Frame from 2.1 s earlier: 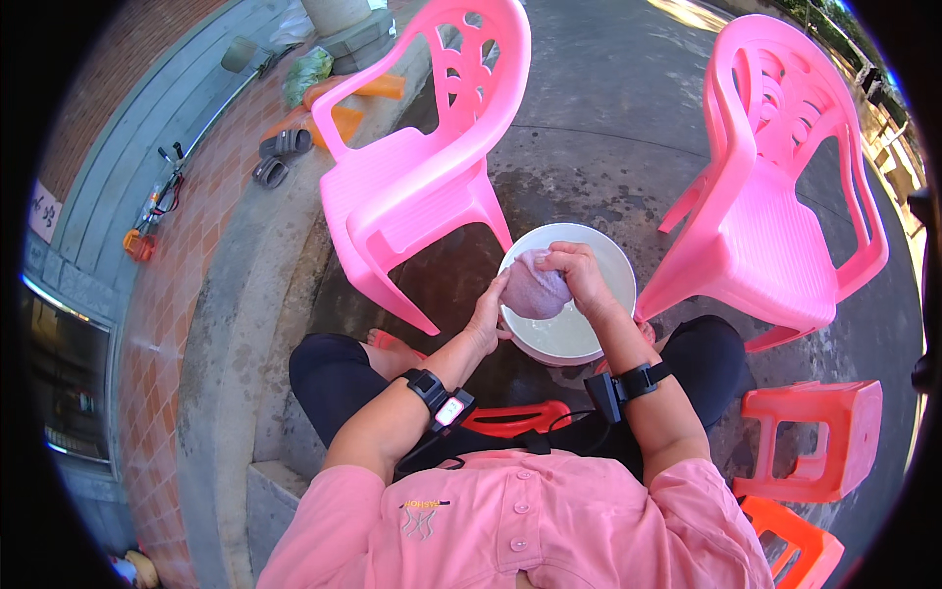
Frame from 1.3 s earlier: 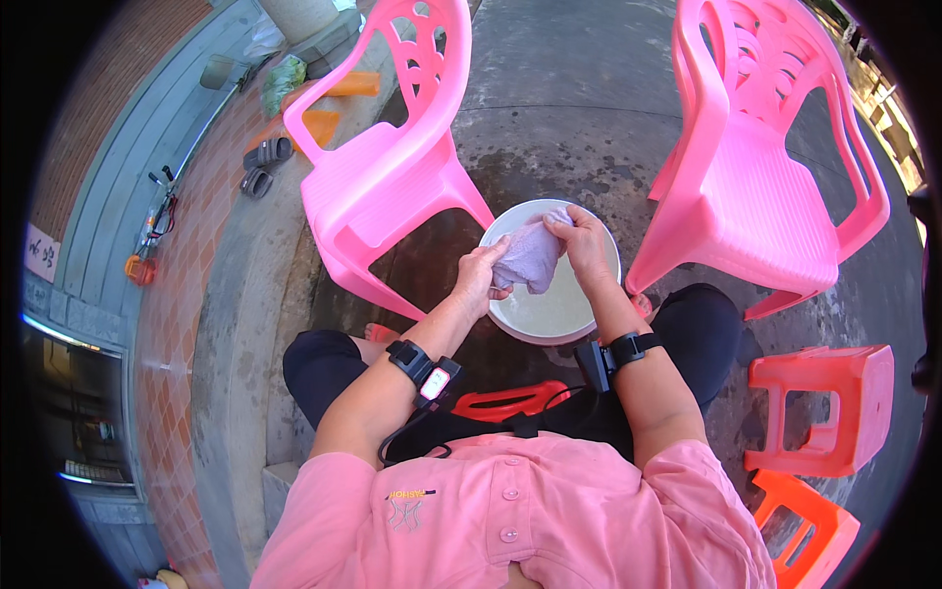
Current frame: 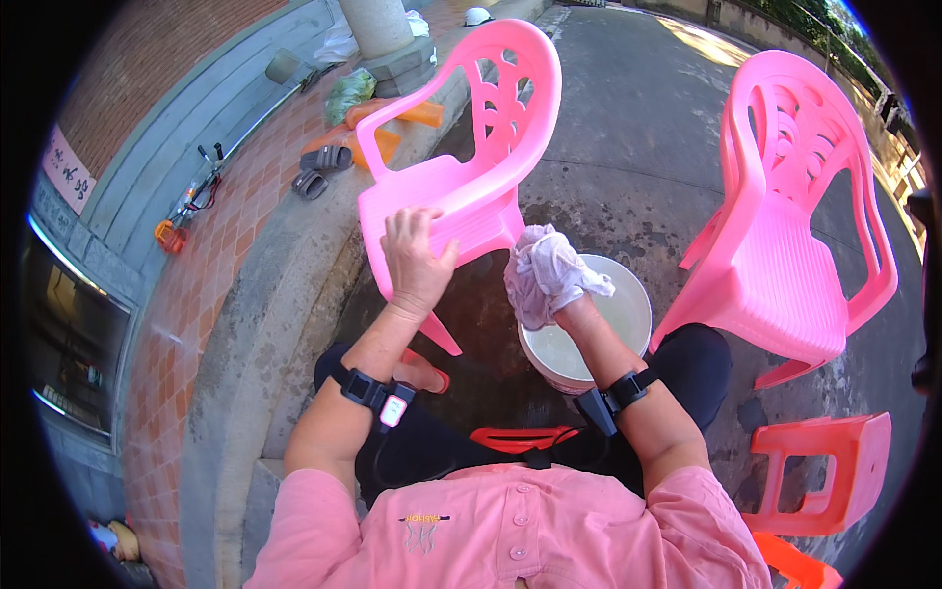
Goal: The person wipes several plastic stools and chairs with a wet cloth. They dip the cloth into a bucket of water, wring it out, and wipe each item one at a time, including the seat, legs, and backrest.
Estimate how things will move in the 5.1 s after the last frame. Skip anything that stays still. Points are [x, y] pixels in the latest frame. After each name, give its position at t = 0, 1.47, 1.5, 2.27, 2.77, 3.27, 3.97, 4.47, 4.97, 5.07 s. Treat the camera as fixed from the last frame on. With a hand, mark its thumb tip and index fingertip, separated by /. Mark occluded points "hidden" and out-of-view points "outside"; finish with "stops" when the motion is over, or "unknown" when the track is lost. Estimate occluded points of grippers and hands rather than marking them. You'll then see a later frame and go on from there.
pale lavender cloth: [548, 274] [457, 210] [444, 210] [310, 266] [324, 258] [350, 238] [460, 223] [351, 193] [471, 252] [491, 259]
pink plastic armchair: [453, 180] [400, 188] [394, 188] [344, 193] [347, 192] [339, 195] [344, 209] [335, 228] [345, 226] [346, 221]
left hand: [459, 242]/[444, 221] [348, 202]/[352, 184] [340, 198]/[343, 181] [278, 203]/[274, 195] [274, 207]/[268, 202] [269, 209]/[263, 208] [255, 227]/[248, 224] [250, 238]/[246, 226] [240, 264]/[242, 248] [240, 262]/[242, 248]
right hand: [546, 239]/[530, 236] [450, 187]/[444, 183] [427, 191]/[421, 187] [294, 264]/[294, 241] [316, 227]/[313, 225] [335, 233]/[328, 225] [464, 221]/[462, 200] [361, 179]/[373, 146] [475, 251]/[488, 230] [494, 258]/[505, 243]

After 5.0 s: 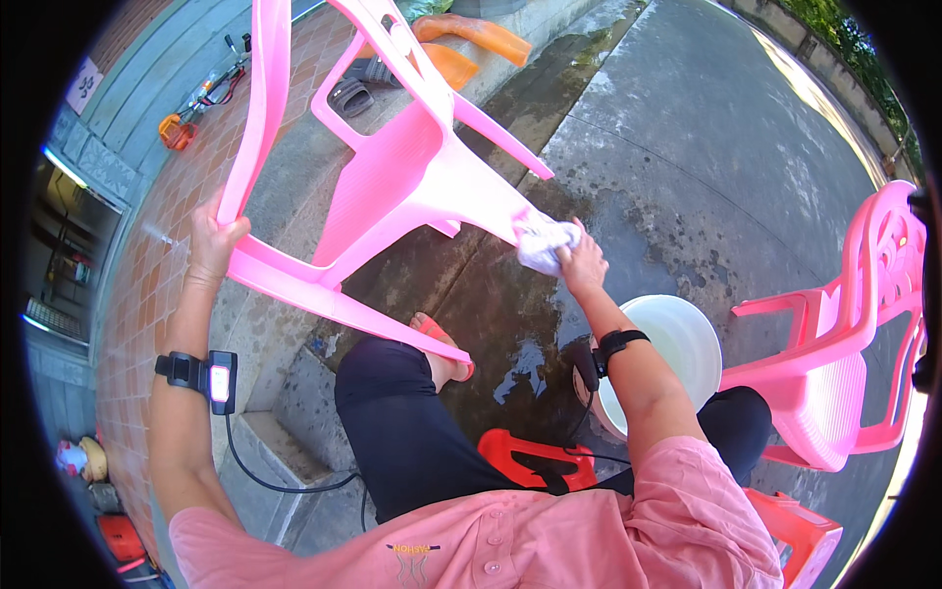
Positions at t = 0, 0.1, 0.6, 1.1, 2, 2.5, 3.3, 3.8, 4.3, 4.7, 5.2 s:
pale lavender cloth: [545, 241] [562, 254] [414, 171] [499, 225] [571, 245] [483, 55] [328, 10] outside outside [707, 36] [722, 37]
pink plastic armchair: [395, 174] [399, 167] [373, 169] [373, 170] [493, 147] [439, 165] [370, 168] [509, 155] [503, 221] [520, 228] [588, 197]
left hand: [239, 218]/[244, 191] [239, 216]/[244, 191] [246, 223]/[246, 197] [258, 243]/[246, 222] [350, 73]/[377, 38] [327, 165]/[332, 145] [300, 167]/[308, 143] [496, 309]/[501, 237] [470, 375]/[475, 286] [343, 298]/[372, 253] [594, 2]/outside
right hand: [551, 244]/[570, 220] [568, 256]/[582, 238] [431, 161]/[451, 116] [518, 224]/[531, 206] [589, 236]/[583, 221] [502, 36]/[496, 16] [302, 29]/outside outside outside outside outside

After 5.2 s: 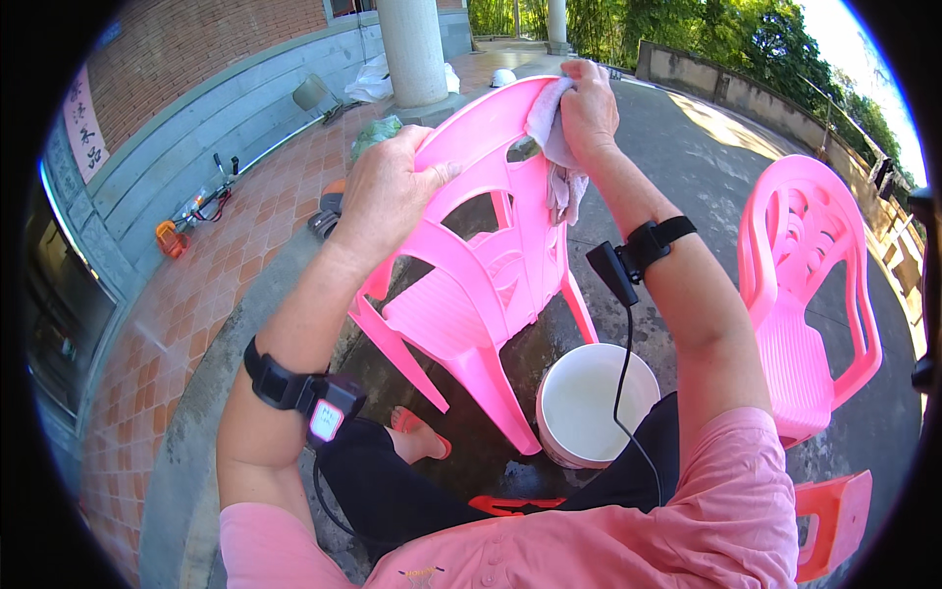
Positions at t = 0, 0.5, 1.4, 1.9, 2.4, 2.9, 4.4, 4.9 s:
pale lavender cloth: [556, 140] [529, 105] [511, 162] [520, 317] [470, 139] [479, 331] [515, 254] [476, 318]
pink plastic armchair: [478, 265] [470, 233] [470, 231] [470, 245] [449, 257] [450, 247] stops
left hand: [448, 167]/[436, 148] [393, 129]/[369, 148] [355, 126]/[343, 148] [365, 120]/[347, 145] [366, 122]/[347, 144] [356, 118]/[335, 133] [344, 114]/[323, 133] [334, 113]/[315, 128]
right hand: [571, 85]/[566, 74] [545, 88]/[530, 84] [530, 158]/[529, 135] [538, 295]/[531, 287] [459, 131]/[470, 103] [477, 331]/[484, 316] [520, 249]/[542, 236] [481, 313]/[480, 296]

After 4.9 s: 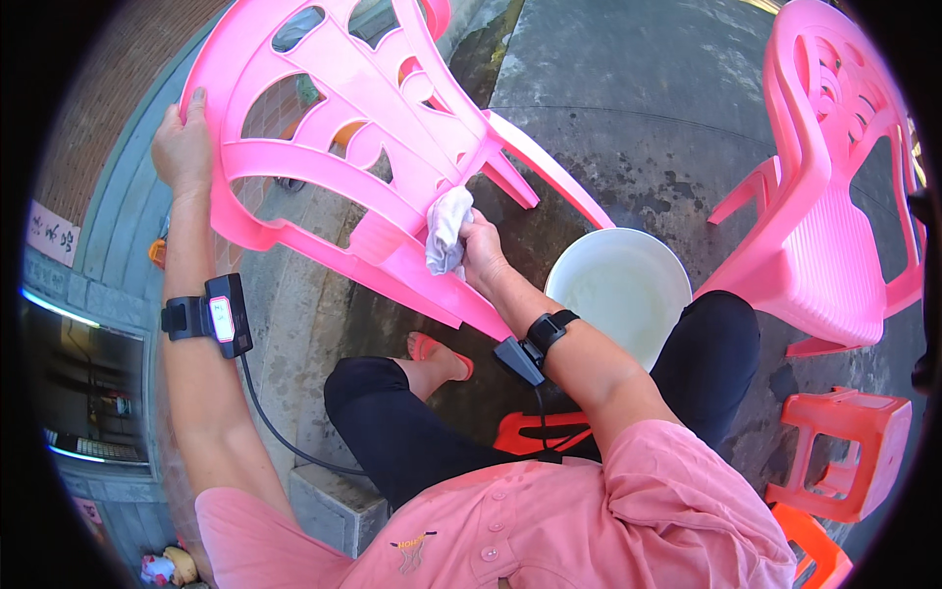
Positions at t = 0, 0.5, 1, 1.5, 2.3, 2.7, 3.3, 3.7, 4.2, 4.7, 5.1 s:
pale lavender cloth: [447, 228] [462, 297] [414, 258] [488, 316] [461, 303] [507, 338] [462, 258] [427, 118] [509, 194] [445, 169] [519, 198]
pink plastic armchair: [397, 162] [397, 163] [392, 179] [378, 190] [382, 198] [388, 197] [378, 175] [300, 197] [291, 226] stops
left hand: [197, 89]/[192, 111] [198, 89]/[192, 119] [196, 84]/[188, 102] [209, 83]/[199, 103] [200, 90]/[195, 100] [195, 97]/[188, 104] [191, 109]/[188, 132] [133, 223]/[147, 234] [126, 287]/[137, 289] [122, 293]/[131, 288] [122, 300]/[133, 299]
right hand: [450, 222]/[447, 201] [472, 314]/[461, 290] [426, 266]/[431, 241] [490, 312]/[495, 290] [461, 295]/[475, 278] [507, 332]/[516, 320] [465, 263]/[461, 237] [408, 140]/[415, 111] [510, 190]/[510, 185] [449, 185]/[441, 169] [516, 198]/[510, 193]

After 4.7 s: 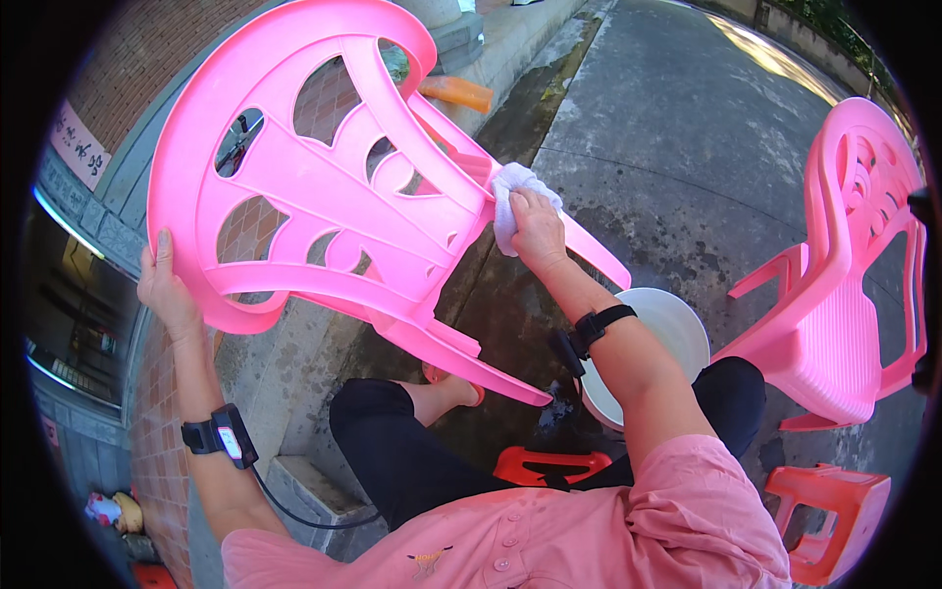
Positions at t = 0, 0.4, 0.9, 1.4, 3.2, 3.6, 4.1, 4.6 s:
pale lavender cloth: [515, 202] [571, 244] [519, 208] [543, 213] [568, 310] [484, 218] [577, 310] [598, 336]
pink plastic armchair: [361, 214] [359, 213] [349, 210] [358, 204] [394, 215] [390, 227] [391, 224] [399, 210]
left hand: [160, 232]/[170, 230] [157, 240]/[169, 243] [155, 248]/[166, 244] [137, 265]/[154, 251] [192, 104]/[197, 115] [210, 96]/[198, 116] [195, 92]/[191, 100] [207, 71]/[206, 76]
right hand: [516, 218]/[511, 201] [569, 243]/[564, 237] [524, 208]/[533, 191] [535, 193]/[537, 192] [564, 302]/[582, 294] [483, 210]/[521, 206] [575, 311]/[598, 302] [605, 334]/[604, 311]

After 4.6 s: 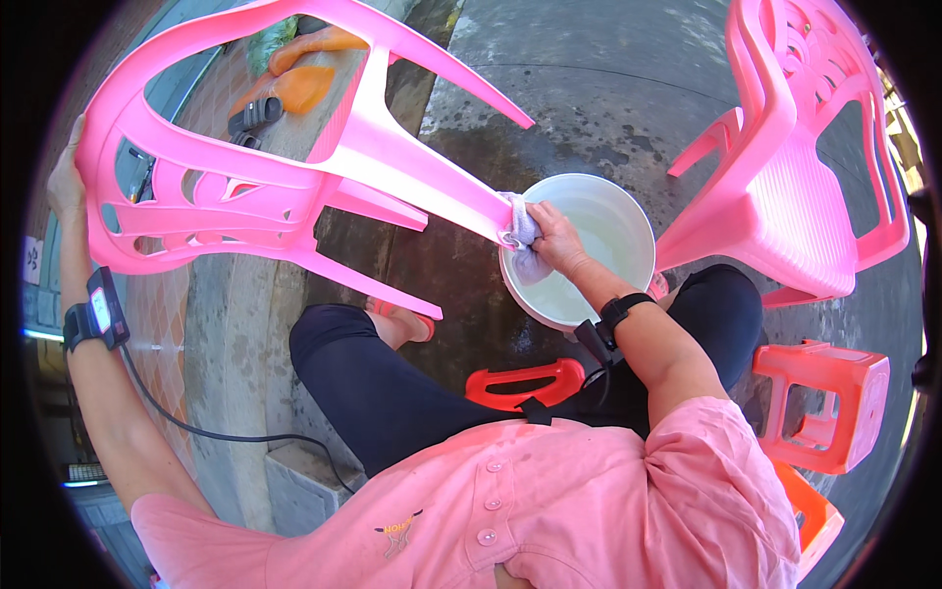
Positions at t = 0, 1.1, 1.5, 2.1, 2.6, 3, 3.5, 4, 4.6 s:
pale lavender cloth: [523, 239] [590, 255] [568, 296] [412, 125] [526, 200] [463, 130] [239, 83] [487, 169] [576, 264]
pink plastic armchair: [287, 169] [303, 148] [309, 144] [278, 147] [287, 148] [279, 131] [269, 146] [284, 138] [306, 140]
right hand: [530, 234]/[522, 210] [574, 309]/[571, 294] [578, 309]/[569, 300] [405, 107]/[395, 96] [537, 203]/[531, 195] [459, 97]/[448, 82] [276, 102]/[254, 88] [499, 185]/[490, 177] [593, 273]/[579, 269]

